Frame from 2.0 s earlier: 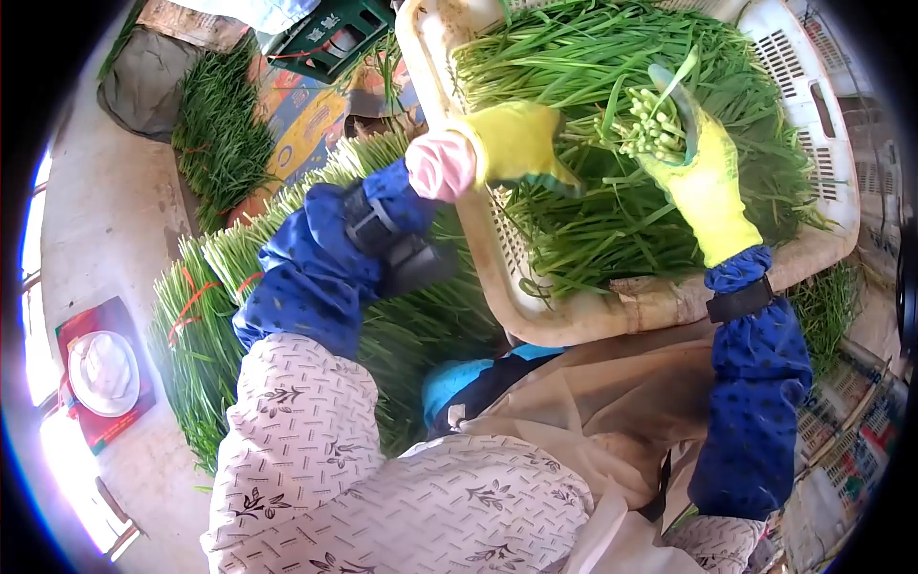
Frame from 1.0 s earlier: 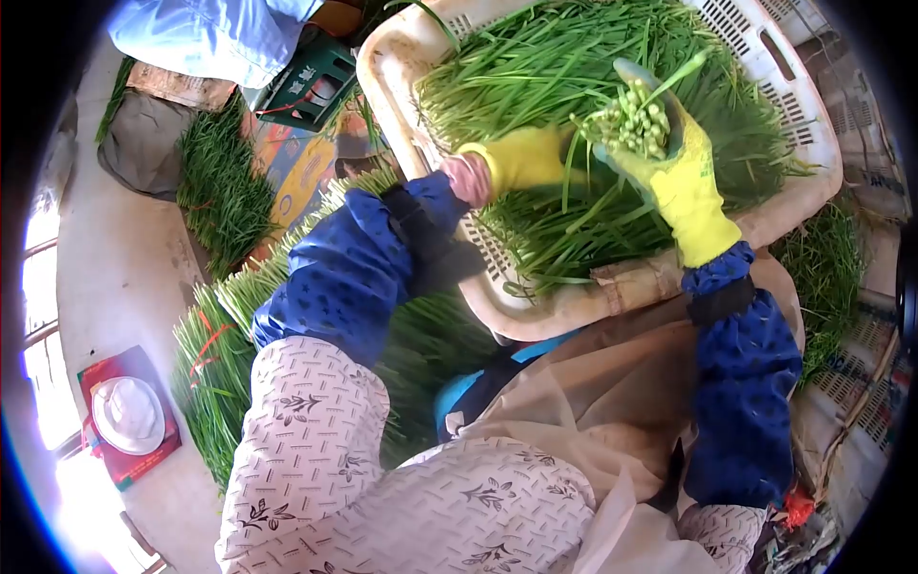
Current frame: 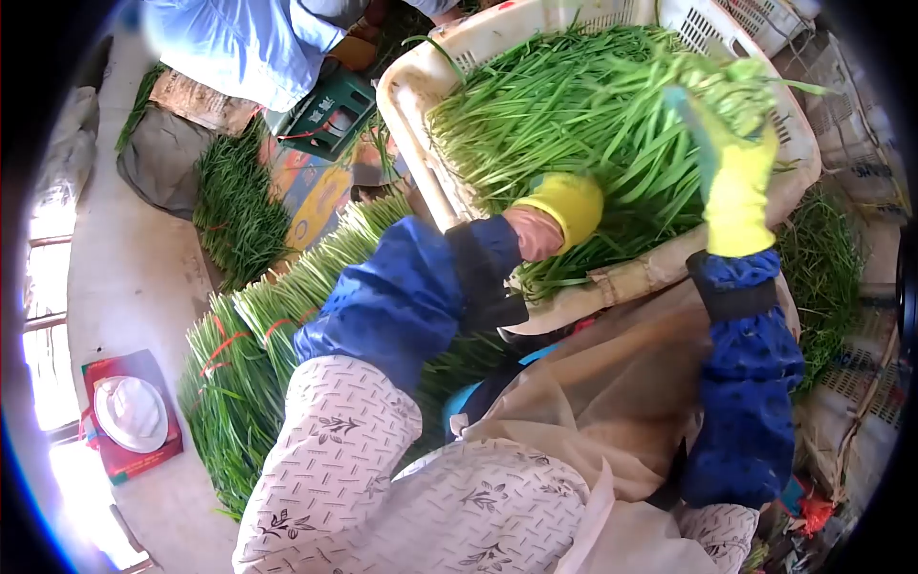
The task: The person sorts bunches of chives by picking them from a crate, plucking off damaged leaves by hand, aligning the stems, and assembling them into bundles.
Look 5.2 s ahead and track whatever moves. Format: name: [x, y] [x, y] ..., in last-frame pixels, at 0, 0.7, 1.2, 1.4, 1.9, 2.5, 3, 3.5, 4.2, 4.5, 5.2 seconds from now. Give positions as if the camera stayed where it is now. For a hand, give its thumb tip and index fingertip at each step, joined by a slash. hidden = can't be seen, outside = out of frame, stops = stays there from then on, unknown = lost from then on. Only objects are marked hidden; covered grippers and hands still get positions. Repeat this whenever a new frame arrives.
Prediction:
bunch of green chives: [671, 141] [846, 316] [859, 406] [865, 367] [903, 324] [818, 309] [808, 307] [825, 352] [838, 375] [807, 375] [777, 355]

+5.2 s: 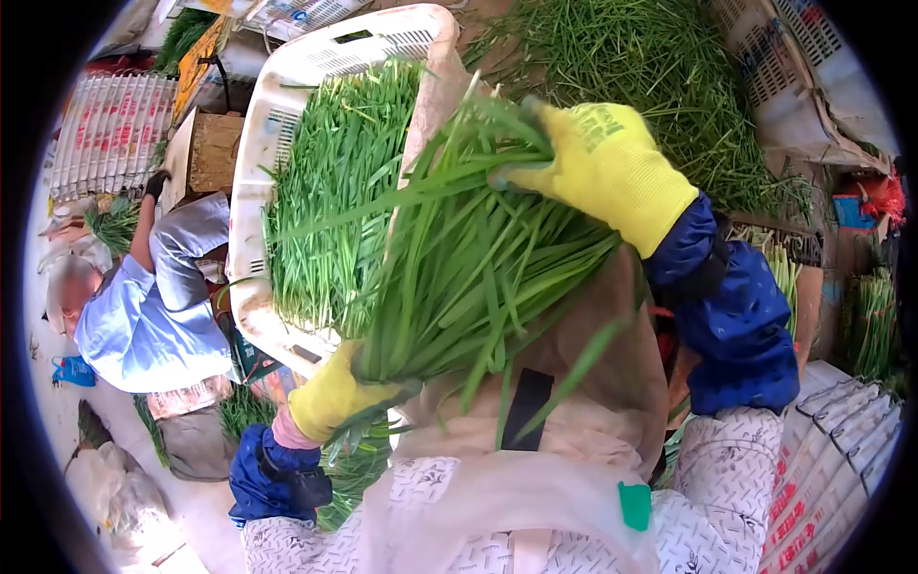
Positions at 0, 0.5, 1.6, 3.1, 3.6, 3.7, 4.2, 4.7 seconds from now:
bunch of green chives: [466, 258] [475, 248] [464, 240] [476, 248] [470, 236] [474, 243] [464, 233] [453, 247]
left hand: [404, 388]/[394, 353] [391, 382]/[384, 370] [399, 379]/[412, 363] [395, 382]/[398, 345] [384, 371]/[387, 340] [389, 373]/[393, 345] [383, 374]/[403, 344] [397, 386]/[412, 355]
right hand: [511, 173]/[546, 126] [679, 110]/[666, 121] [703, 92]/[719, 89] [637, 97]/[626, 90] [663, 76]/[647, 85] [606, 123]/[576, 115] [597, 281]/[596, 219] [666, 133]/[680, 89]

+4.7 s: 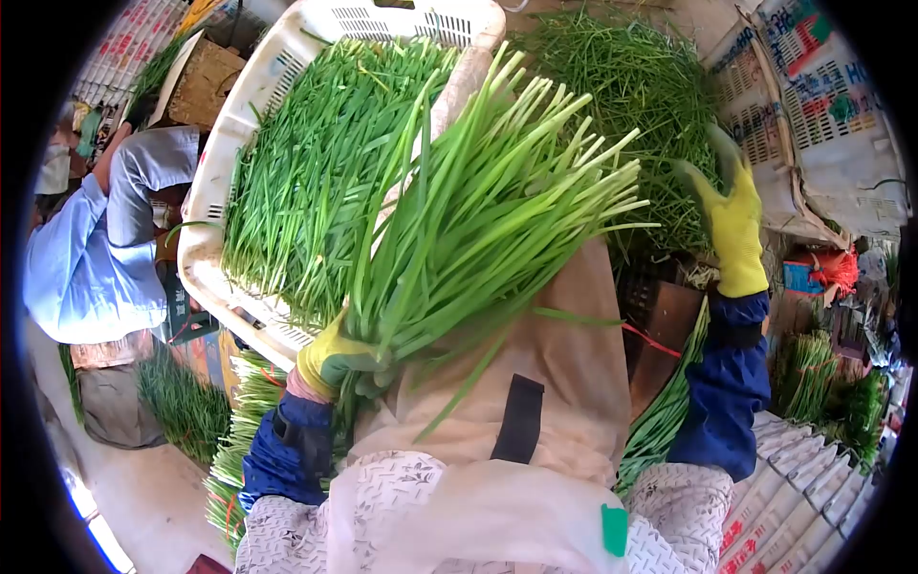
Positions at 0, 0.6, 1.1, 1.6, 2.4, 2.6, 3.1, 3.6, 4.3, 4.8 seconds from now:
bunch of green chives: [470, 222] [455, 242] [457, 262] [505, 212] [492, 234] [487, 236] [488, 255] [501, 247] [489, 243] [492, 249]
left hand: [382, 359]/[397, 328] [392, 369]/[404, 334] [392, 373]/[392, 314] [369, 307]/[403, 262] [399, 323]/[446, 282] [408, 321]/[452, 281] [418, 358]/[461, 319] [421, 351]/[462, 320] [439, 374]/[465, 318] [425, 353]/[461, 315]
right hand: [684, 170]/[702, 140] [668, 174]/[666, 156] [486, 140]/[471, 138] [692, 106]/[691, 100] [639, 112]/[656, 116] [528, 93]/[567, 52] [629, 104]/[634, 105] [599, 190]/[603, 182] [496, 135]/[530, 106] [696, 87]/[718, 89]

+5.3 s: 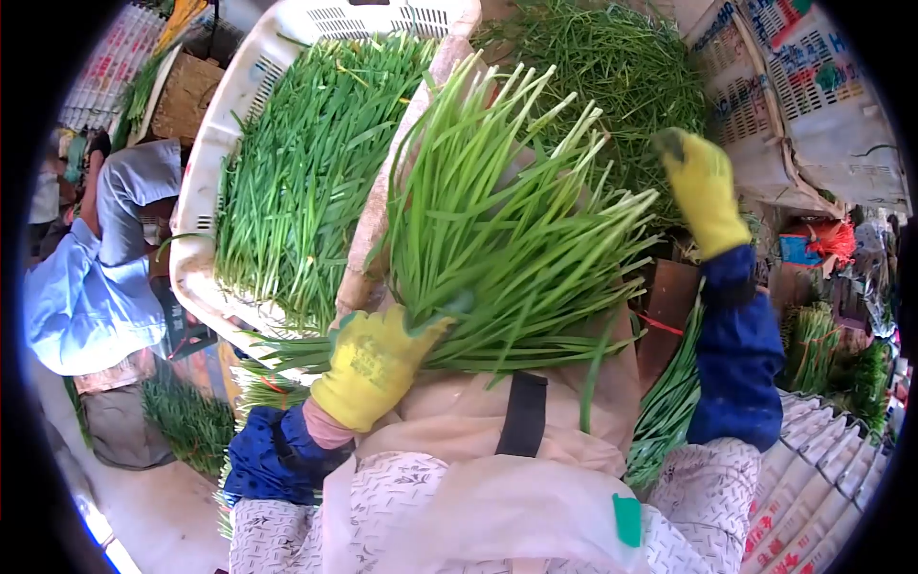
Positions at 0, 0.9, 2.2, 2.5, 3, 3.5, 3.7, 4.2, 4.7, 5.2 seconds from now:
bunch of green chives: [495, 244] [502, 253] [478, 245] [482, 243] [474, 247] [473, 247] [475, 242] [482, 232] [479, 241] [478, 231]
left hand: [410, 351]/[448, 315] [423, 340]/[442, 300] [390, 349]/[403, 297] [391, 338]/[392, 291] [390, 343]/[385, 298] [388, 342]/[368, 296] [395, 337]/[385, 299] [398, 333]/[389, 291] [401, 333]/[393, 296] [394, 327]/[387, 287]
right hand: [663, 143]/[664, 140] [651, 172]/[647, 171] [495, 210]/[500, 155] [607, 90]/[619, 60] [576, 190]/[574, 166] [606, 207]/[594, 179] [622, 201]/[602, 183] [621, 200]/[608, 194] [745, 140]/[727, 138] [657, 211]/[663, 189]

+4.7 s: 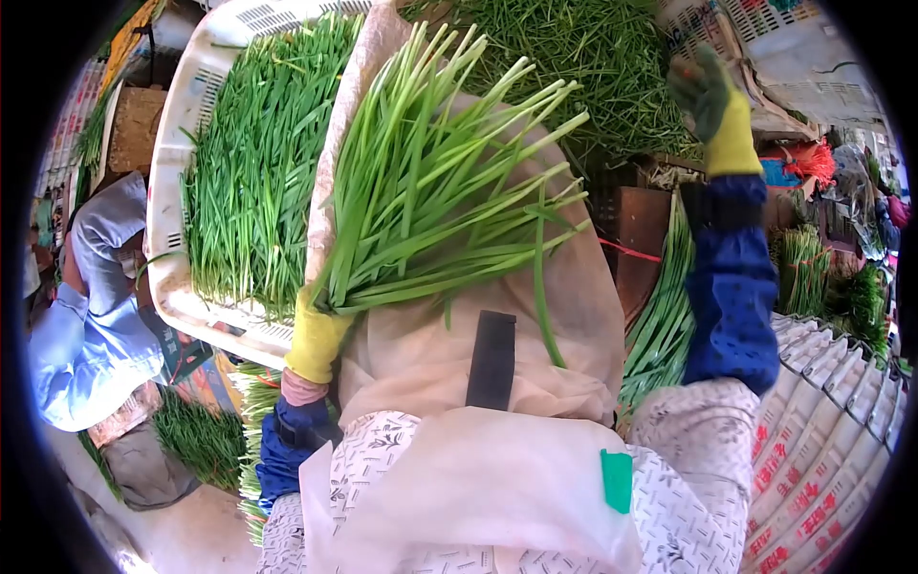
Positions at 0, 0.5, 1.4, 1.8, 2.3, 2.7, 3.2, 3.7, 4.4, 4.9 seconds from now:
bunch of green chives: [426, 194] [426, 185] [427, 192] [426, 198] [404, 199] [407, 99] [454, 233] [444, 244] [434, 258] [419, 259]
left hand: [365, 298]/[352, 263] [360, 294]/[346, 257] [357, 299]/[339, 253] [357, 298]/[342, 261] [333, 315]/[321, 261] [184, 264]/[243, 9] [312, 300]/[347, 264] [319, 313]/[342, 276] [327, 317]/[351, 284] [331, 315]/[357, 284]
right hand: [692, 54]/[672, 56] [604, 134]/[607, 112] [599, 104]/[616, 86] [578, 202]/[583, 184] [561, 137]/[560, 130] [656, 66]/[651, 62] [651, 112]/[647, 109] [575, 110]/[556, 73] [531, 158]/[533, 141] [527, 166]/[534, 152]

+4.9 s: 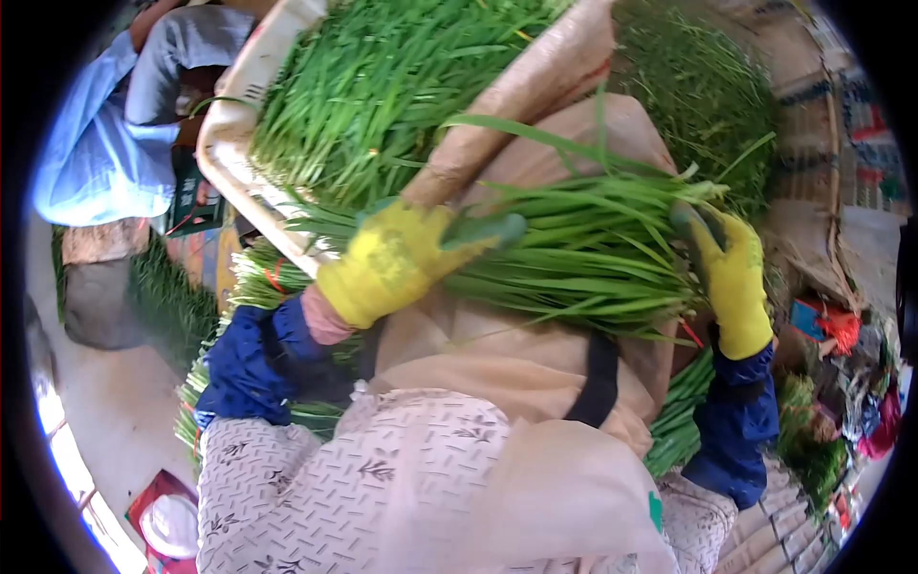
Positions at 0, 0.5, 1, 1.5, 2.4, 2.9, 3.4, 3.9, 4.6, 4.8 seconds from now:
bunch of green chives: [567, 247] [580, 245] [571, 254] [583, 244] [581, 234] [558, 219] [562, 219] [553, 213] [576, 219] [575, 217]
left hand: [442, 252]/[493, 236] [440, 252]/[492, 239] [442, 249]/[499, 233] [445, 264]/[477, 224] [447, 268]/[476, 210] [412, 268]/[420, 221] [427, 268]/[432, 215] [424, 276]/[421, 227] [445, 260]/[470, 209] [437, 262]/[450, 219]
right hand: [689, 221]/[693, 212] [791, 215]/[765, 200] [663, 175]/[666, 164] [821, 192]/[785, 154] [811, 239]/[798, 223] [688, 300]/[690, 274] [732, 183]/[724, 143] [703, 170]/[698, 142] [726, 116]/[709, 103] [708, 99]/[687, 78]

